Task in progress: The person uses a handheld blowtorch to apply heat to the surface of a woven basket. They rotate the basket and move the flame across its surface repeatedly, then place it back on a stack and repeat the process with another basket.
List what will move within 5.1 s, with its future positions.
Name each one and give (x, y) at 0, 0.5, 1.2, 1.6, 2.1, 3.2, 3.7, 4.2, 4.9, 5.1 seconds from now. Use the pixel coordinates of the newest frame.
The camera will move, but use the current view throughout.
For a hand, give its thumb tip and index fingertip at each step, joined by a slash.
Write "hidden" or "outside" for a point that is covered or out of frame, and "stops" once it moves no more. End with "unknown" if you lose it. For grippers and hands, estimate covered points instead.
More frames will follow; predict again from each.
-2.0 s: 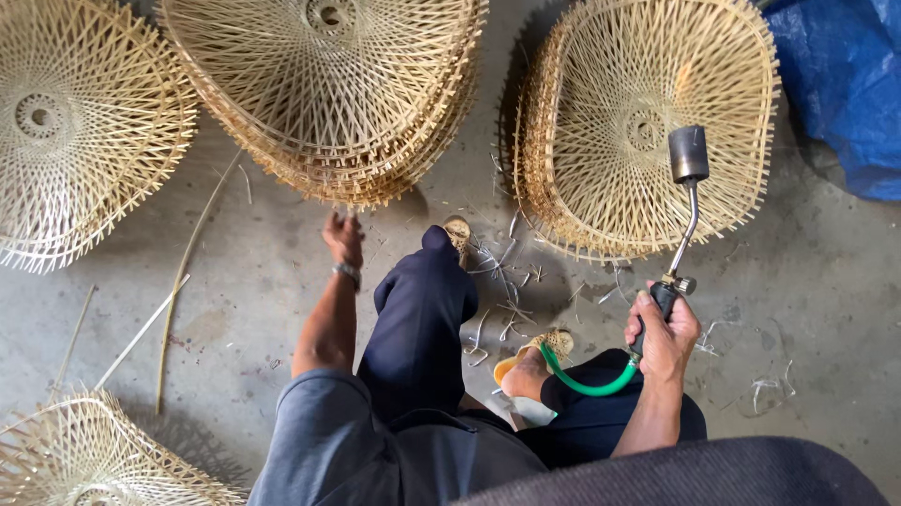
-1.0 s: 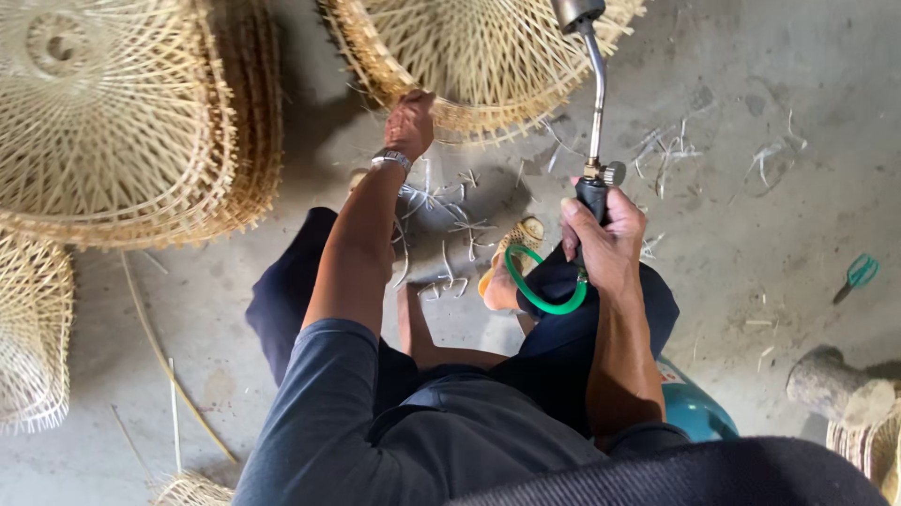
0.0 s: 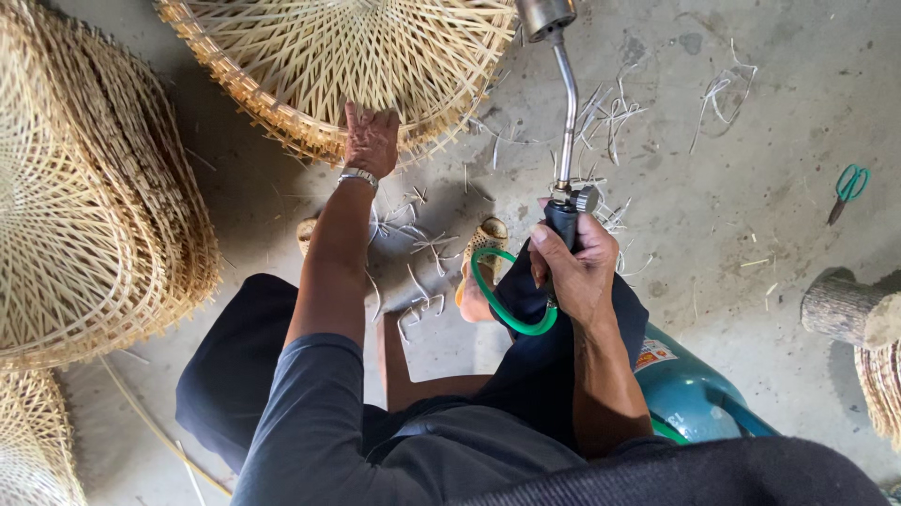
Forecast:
gas blowtorch with green hose: (567, 141) (579, 121) (597, 115) (603, 114) (632, 110) (529, 364) (680, 346) (535, 404) (504, 380) (576, 417)
woven bamboo basket: (345, 28) (350, 14) outside outside outside (337, 382) (223, 452) (195, 417) (102, 394) (88, 392)
left hand: (391, 136)/(393, 108) (376, 149)/(381, 122) (459, 124)/(448, 85) (441, 111)/(438, 97) outside unknown
right hand: (537, 229)/(541, 205) (545, 194)/(548, 181) (552, 182)/(556, 169) (558, 183)/(561, 170) (578, 180)/(580, 183) (538, 436)/(541, 419) (614, 415)/(613, 393) (558, 456)/(565, 427) (549, 437)/(561, 407) (599, 463)/(607, 430)

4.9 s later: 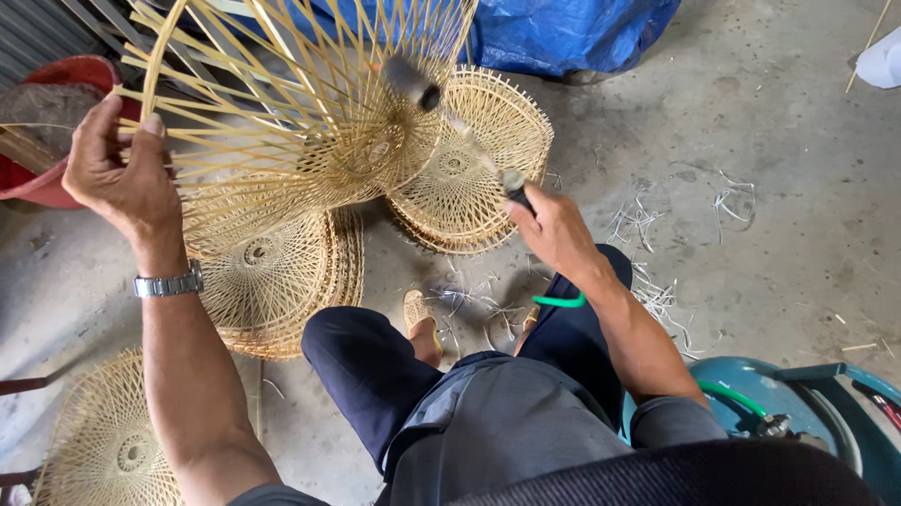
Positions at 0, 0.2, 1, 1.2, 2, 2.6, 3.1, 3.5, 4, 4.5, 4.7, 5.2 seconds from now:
gas blowtorch with green hose: (467, 138) (482, 113) (491, 67) (466, 111) (506, 51) (520, 48) (541, 50) (520, 44) (508, 72) (494, 98) (509, 85) (483, 127)
woven bamboo basket: (338, 126) (335, 126) (310, 122) (309, 121) (285, 110) (271, 102) (266, 93) (258, 92) (250, 99) (240, 99) (238, 98) (229, 78)
left hand: (151, 125)/(121, 99) (130, 137)/(102, 113) (106, 154)/(77, 127) (98, 155)/(66, 127) (49, 169)/(11, 146) (13, 198)/outside (18, 207)/outside (13, 215)/outside (4, 225)/outside outside/(10, 251) outside/(1, 249) outside
right hand: (508, 205)/(518, 200) (523, 184)/(529, 177) (525, 139)/(535, 111) (518, 170)/(530, 159) (544, 124)/(552, 132) (553, 130)/(556, 140) (555, 122)/(564, 142) (549, 129)/(550, 138) (550, 135)/(560, 134) (534, 157)/(541, 168) (529, 156)/(534, 169) (505, 192)/(508, 202)

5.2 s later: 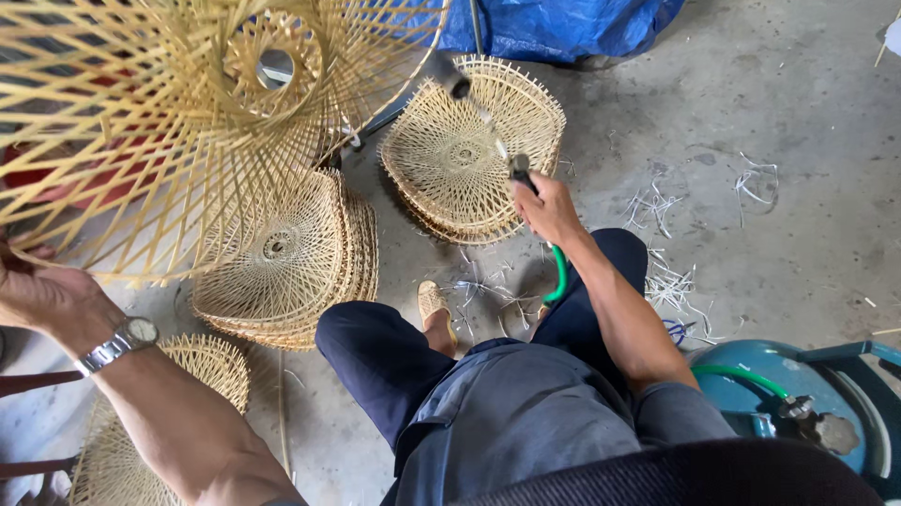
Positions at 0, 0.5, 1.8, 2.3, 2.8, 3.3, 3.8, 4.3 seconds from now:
gas blowtorch with green hose: (489, 124) (448, 162) (410, 132) (391, 210) (391, 231) (400, 218) (441, 156) (462, 141)
woven bamboo basket: (232, 84) (223, 66) (312, 61) (304, 76) (288, 101) (268, 105) (221, 79) (217, 62)
left hand: outside outside (109, 117)/(78, 109) (111, 105)/(77, 94) (89, 91)/(84, 87) (66, 87)/(42, 76) outside/(7, 130) outside
right hand: (513, 189)/(517, 200) (488, 214)/(494, 224) (463, 225)/(461, 224) (456, 266)/(460, 270) (448, 281)/(451, 283) (452, 269)/(455, 273) (475, 217)/(477, 226) (487, 200)/(487, 208)

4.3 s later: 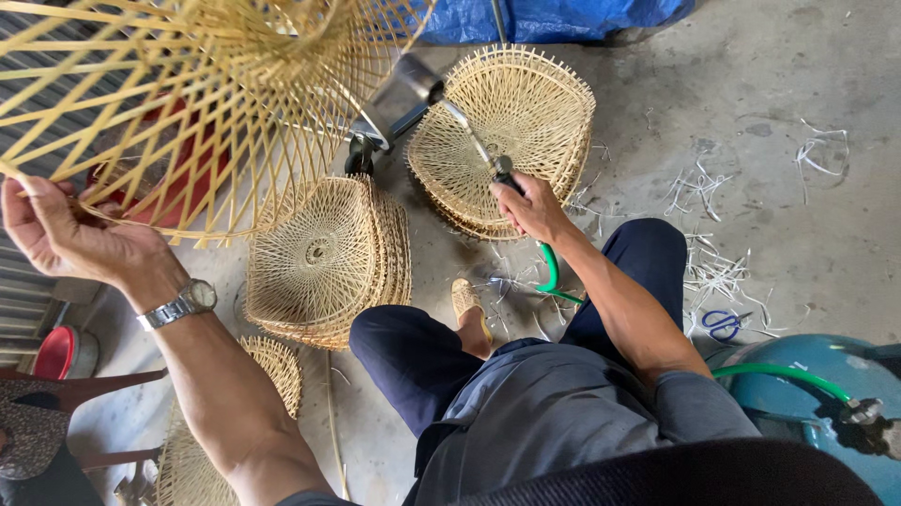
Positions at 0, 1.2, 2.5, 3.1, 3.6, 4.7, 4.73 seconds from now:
gas blowtorch with green hose: (467, 129) (490, 90) (620, 56) (631, 50) (630, 56) (566, 93) (565, 94)
woven bamboo basket: (225, 70) (378, 114) (428, 150) (426, 183) (478, 181) (471, 186) (471, 186)
left hand: (30, 185)/(28, 190) (266, 165)/(245, 161) (336, 189)/(323, 185) (289, 177)/(275, 164) (406, 210)/(386, 203) (465, 217)/(452, 218) (465, 217)/(452, 219)
right hand: (495, 188)/(497, 197) (470, 180)/(488, 176) (580, 129)/(600, 128) (582, 109)/(613, 75) (586, 112)/(616, 81) (538, 123)/(554, 104) (538, 124)/(554, 106)

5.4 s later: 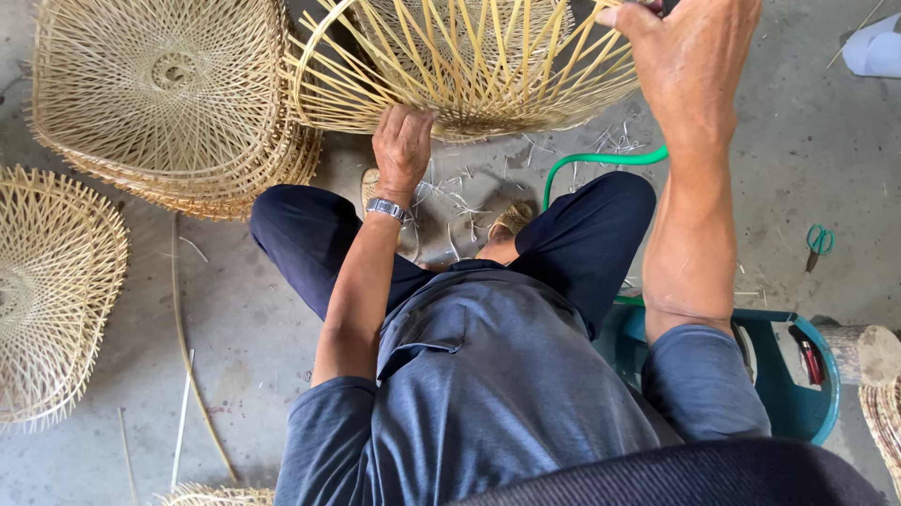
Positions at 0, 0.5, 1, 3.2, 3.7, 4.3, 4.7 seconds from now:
gas blowtorch with green hose: (656, 3) (658, 7) outside (536, 88) (548, 9) outside outside
woven bamboo basket: (465, 67) (463, 92) (484, 72) outside (364, 39) (416, 15) outside
left hand: (433, 114)/(423, 116) (417, 131)/(406, 131) (360, 147)/(321, 129) outside outside outside outside
right hand: (618, 28)/(652, 11) (622, 27)/(649, 7) (640, 23)/outside (531, 174)/(532, 182) (535, 109)/(527, 124) (528, 126)/(519, 131) (507, 113)/(502, 118)

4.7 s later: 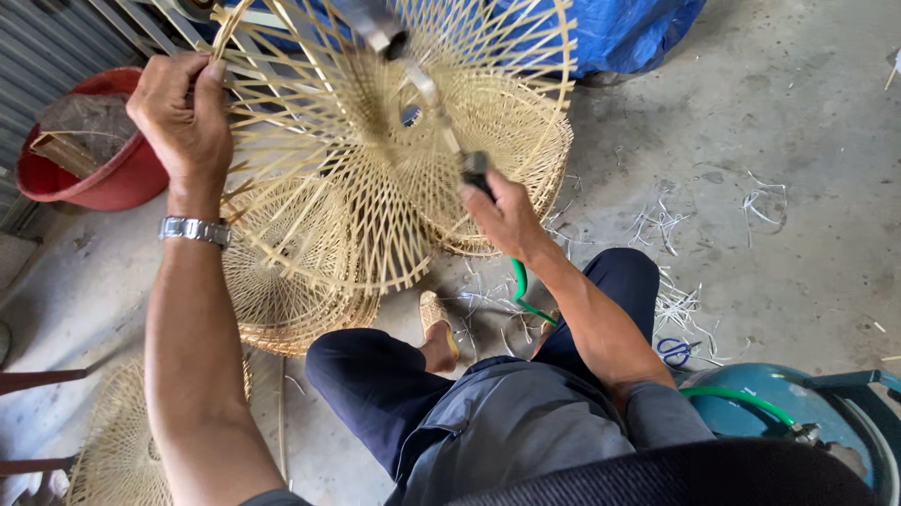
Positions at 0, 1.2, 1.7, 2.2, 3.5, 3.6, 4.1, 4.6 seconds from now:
gas blowtorch with green hose: (434, 101) (400, 224) (448, 218) (408, 212) (422, 208) (422, 212) (427, 237) (462, 198)
woven bamboo basket: (394, 119) hidden (322, 150) (330, 153) (324, 154) (324, 154) (309, 157) (302, 148)
right hand: (463, 196)/(466, 200) (454, 279)/(463, 282) (489, 274)/(499, 281) (450, 263)/(472, 260) (464, 245)/(483, 241) (465, 245)/(484, 242) (474, 262)/(492, 263) (487, 248)/(499, 261)

